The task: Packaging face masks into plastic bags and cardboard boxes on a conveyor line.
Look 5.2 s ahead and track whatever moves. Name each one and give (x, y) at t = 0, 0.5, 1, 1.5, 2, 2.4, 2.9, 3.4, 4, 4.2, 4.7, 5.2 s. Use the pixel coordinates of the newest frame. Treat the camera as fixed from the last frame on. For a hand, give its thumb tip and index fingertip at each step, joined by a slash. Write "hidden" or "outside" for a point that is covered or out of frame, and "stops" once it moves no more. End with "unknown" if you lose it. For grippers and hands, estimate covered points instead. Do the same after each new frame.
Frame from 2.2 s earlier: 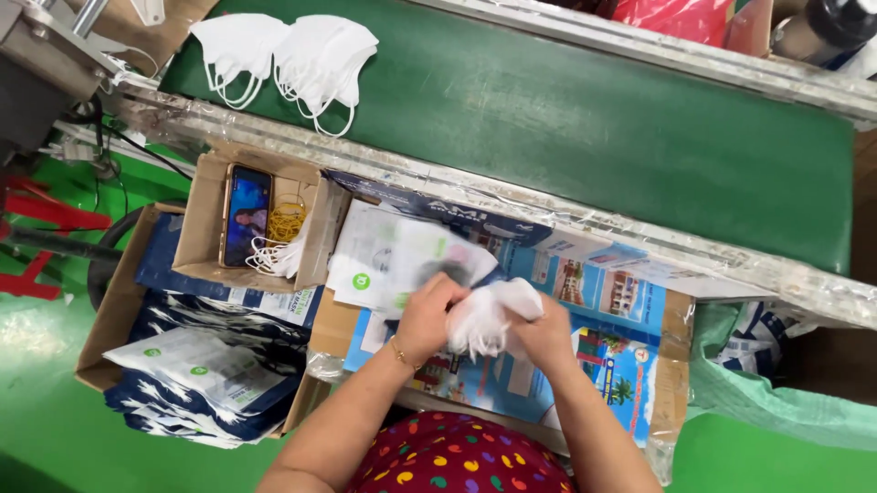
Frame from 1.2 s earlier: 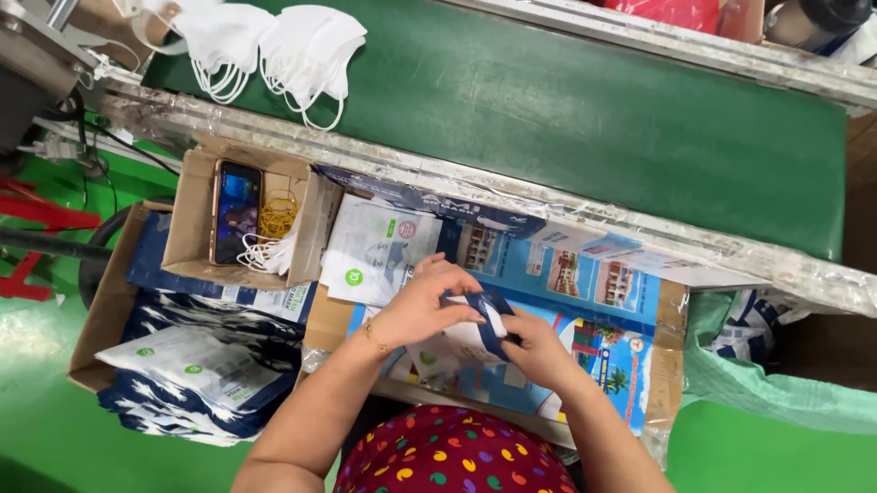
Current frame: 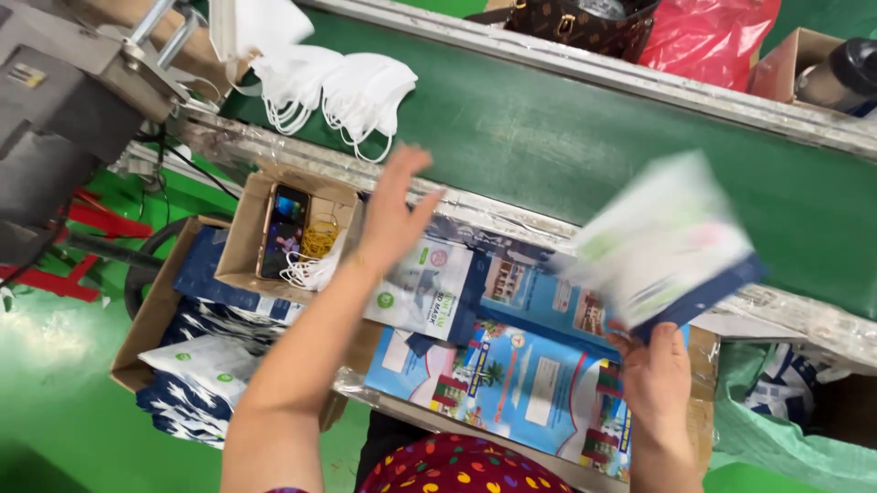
stack of white face masks: (367, 93) (527, 222) (533, 336) (540, 335) (658, 410) (530, 340) (551, 336) (533, 339) hidden hidden hidden hidden
white and navy mask pouch: (428, 286) (428, 286) (428, 286) (428, 286) (427, 274) (425, 273) (481, 300) (496, 366) (498, 375) (498, 367) (853, 197) hidden
stack of white face masks: (295, 79) (295, 79) (295, 79) (295, 79) (295, 79) (295, 79) (295, 79) (295, 79) (295, 79) (295, 79) (378, 79) (514, 233)
left hand: (440, 198)/(428, 160) (481, 218)/(488, 216) (510, 357)/(528, 286) (521, 356)/(543, 307) (465, 313)/(466, 296) (470, 292)/(462, 289) (512, 340)/(503, 338) (508, 356)/(505, 323) (517, 349)/(516, 344) (502, 318)/(502, 314) (382, 118)/(378, 81) (469, 242)/(482, 223)
right hand: (652, 324)/(630, 316) (607, 324)/(600, 289) (529, 364)/(573, 311) (517, 357)/(540, 318) (572, 369)/(569, 357) (548, 366)/(539, 342) (533, 336)/(538, 326) (532, 370)/(528, 351) (525, 355)/(522, 347) (546, 352)/(547, 349) (566, 337)/(562, 327) (577, 301)/(551, 283)

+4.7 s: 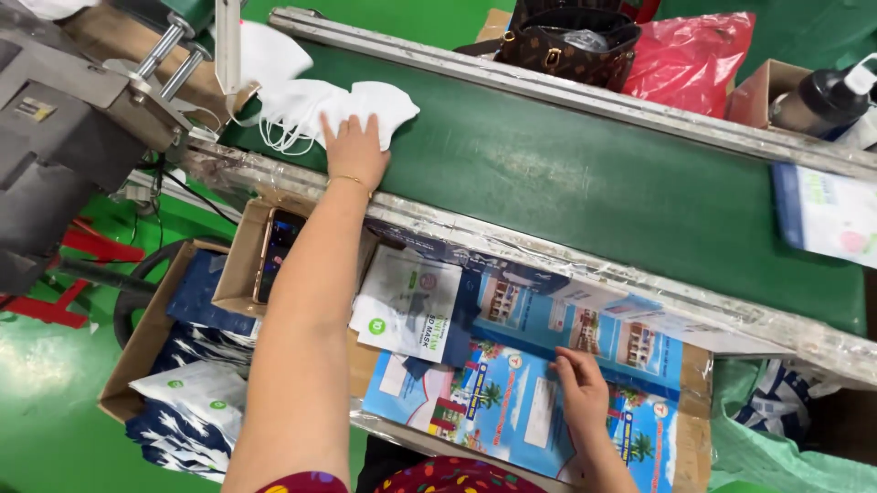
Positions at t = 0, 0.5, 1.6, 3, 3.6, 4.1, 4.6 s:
stack of white face masks: (373, 112) (502, 261) (540, 350) (523, 382) (546, 353) hidden hidden
white and navy mask pouch: (411, 305) (411, 305) (411, 305) (464, 305) (506, 349) (498, 393) (493, 402)
left hand: (376, 147)/(372, 112) (464, 266)/(476, 247) (513, 362)/(509, 290) (487, 333)/(481, 331) (514, 358)/(508, 316) (518, 386)/(512, 367) (511, 374)/(507, 368)
right hand: (563, 358)/(559, 349) (573, 323)/(546, 305) (536, 374)/(550, 346) (526, 388)/(532, 354) (527, 376)/(525, 366) (524, 404)/(515, 392) (528, 387)/(530, 384)

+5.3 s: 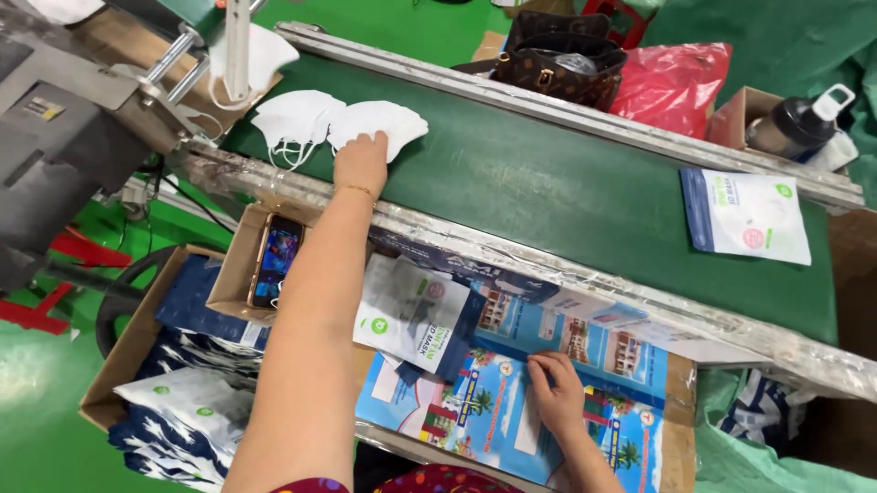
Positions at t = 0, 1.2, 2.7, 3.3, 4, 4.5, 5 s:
stack of white face masks: (377, 129) (523, 374) (534, 373) (512, 382) hidden hidden hidden
white and navy mask pouch: (415, 314) (415, 314) (470, 336) (474, 406) (487, 408) (467, 425) (471, 395)
left hand: (378, 154)/(379, 133) (485, 401)/(512, 343) (492, 383)/(485, 377) (488, 392)/(487, 361) (497, 398)/(489, 390) (492, 405)/(488, 390) (465, 352)/(462, 337)
right hand: (532, 367)/(532, 359) (502, 400)/(515, 362) (518, 377)/(524, 369) (504, 417)/(498, 396) (501, 408)/(499, 390) (501, 406)/(500, 396) (537, 390)/(539, 388)

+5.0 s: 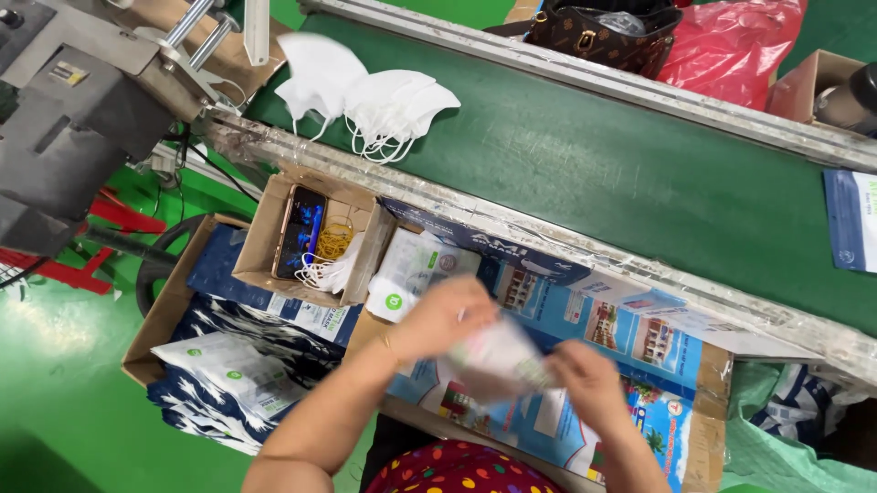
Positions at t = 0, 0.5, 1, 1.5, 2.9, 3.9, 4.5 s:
white and navy mask pouch: (496, 359) (841, 188) stops
stack of white face masks: (397, 107) (419, 81) (569, 287) (562, 335) (554, 331) (469, 352) (507, 352)
white and navy mask pouch: (418, 271) (418, 271) (418, 271) (418, 271) (408, 280) (452, 309) (475, 282)
left hand: (492, 316)/(489, 301) (410, 117)/(405, 85) (511, 317)/(520, 313) (526, 364)/(547, 305) (451, 287)/(443, 273) (462, 310)/(459, 298) (494, 328)/(492, 319)
right hand: (563, 358)/(565, 356) (569, 339)/(569, 332) (566, 331)/(564, 306) (521, 363)/(543, 317) (564, 341)/(566, 331) (506, 320)/(503, 320) (514, 345)/(524, 325)

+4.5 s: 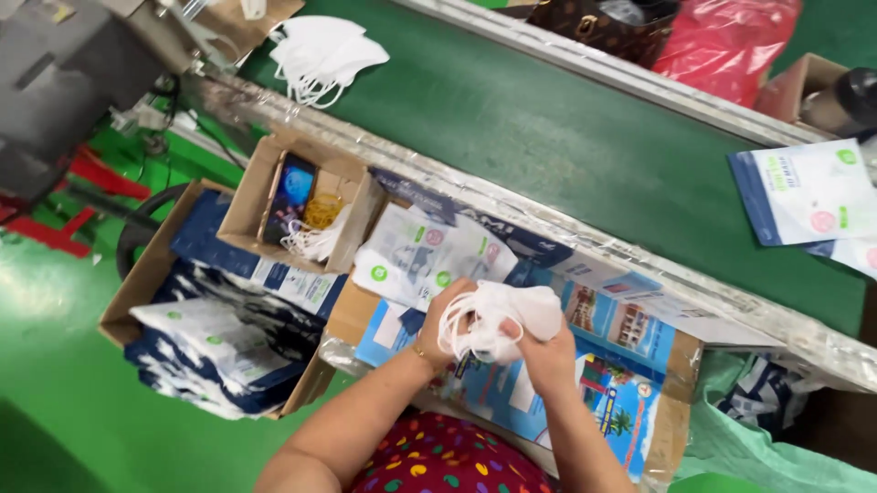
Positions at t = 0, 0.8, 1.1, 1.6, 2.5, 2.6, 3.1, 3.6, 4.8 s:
stack of white face masks: (504, 318) (533, 314) (523, 326) hidden hidden hidden hidden hidden hidden
white and navy mask pouch: (469, 260) (457, 278) (490, 338) (515, 358) (509, 361) (502, 356) (765, 176) stops
stack of white face masks: (326, 53) (326, 53) (326, 53) (326, 53) (326, 53) (326, 53) (395, 73) (520, 216) (570, 318)
left hand: (484, 308)/(483, 299) (497, 318)/(494, 311) (489, 314)/(486, 293) (506, 311)/(504, 304) (500, 361)/(508, 342) (496, 352)/(502, 337) (423, 124)/(408, 54) (492, 229)/(505, 205) (459, 294)/(459, 273)
right hand: (503, 326)/(513, 308) (510, 327)/(525, 311) (520, 341)/(516, 328) (553, 357)/(543, 330) (530, 351)/(526, 341) (533, 350)/(533, 345) (536, 328)/(541, 316) (585, 316)/(555, 278) (571, 334)/(572, 320)

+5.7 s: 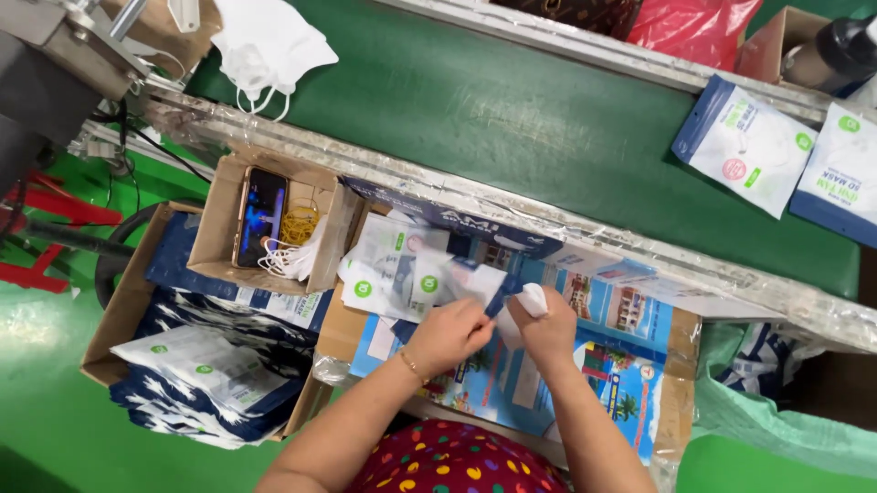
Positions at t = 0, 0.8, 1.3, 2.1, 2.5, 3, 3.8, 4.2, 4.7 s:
white and navy mask pouch: (459, 285) (450, 348) (437, 385) (528, 296) (525, 296) (489, 315) (477, 340) (858, 224) (858, 224)
stack of white face masks: (271, 48) (271, 48) (271, 48) (271, 48) (271, 48) (271, 48) (271, 48) (358, 56) (502, 200)
left hand: (485, 320)/(476, 319) (484, 316)/(480, 312) (471, 330)/(466, 316) (254, 212)/(248, 186) (272, 228)/(248, 192) (404, 301)/(383, 257) (469, 300)/(466, 279) (380, 111)/(357, 33) (471, 216)/(482, 205)
right hand: (511, 301)/(519, 296) (515, 348)/(508, 330) (512, 331)/(507, 330) (581, 308)/(569, 302) (581, 307)/(569, 300) (544, 334)/(538, 321) (548, 334)/(545, 330) (572, 312)/(569, 298) (576, 290)/(576, 255)

